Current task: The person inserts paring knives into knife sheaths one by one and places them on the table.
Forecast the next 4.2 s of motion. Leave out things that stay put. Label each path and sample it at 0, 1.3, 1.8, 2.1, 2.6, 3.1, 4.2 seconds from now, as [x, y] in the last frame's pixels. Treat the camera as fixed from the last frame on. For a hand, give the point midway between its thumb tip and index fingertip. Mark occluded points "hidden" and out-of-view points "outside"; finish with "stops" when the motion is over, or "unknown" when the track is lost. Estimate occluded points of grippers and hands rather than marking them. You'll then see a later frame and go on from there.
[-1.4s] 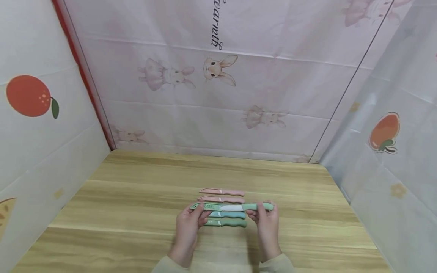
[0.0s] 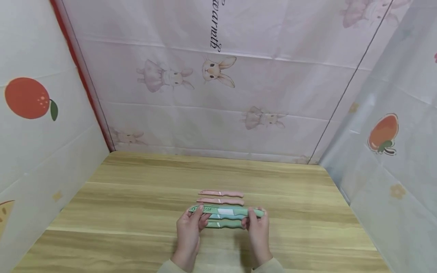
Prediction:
green paring knife with white blade: [236, 212] [235, 212] [234, 211] [233, 212] [232, 213] [232, 214] [226, 212]
right hand: [250, 206] [249, 207] [247, 206] [246, 206] [246, 207] [245, 208] [241, 209]

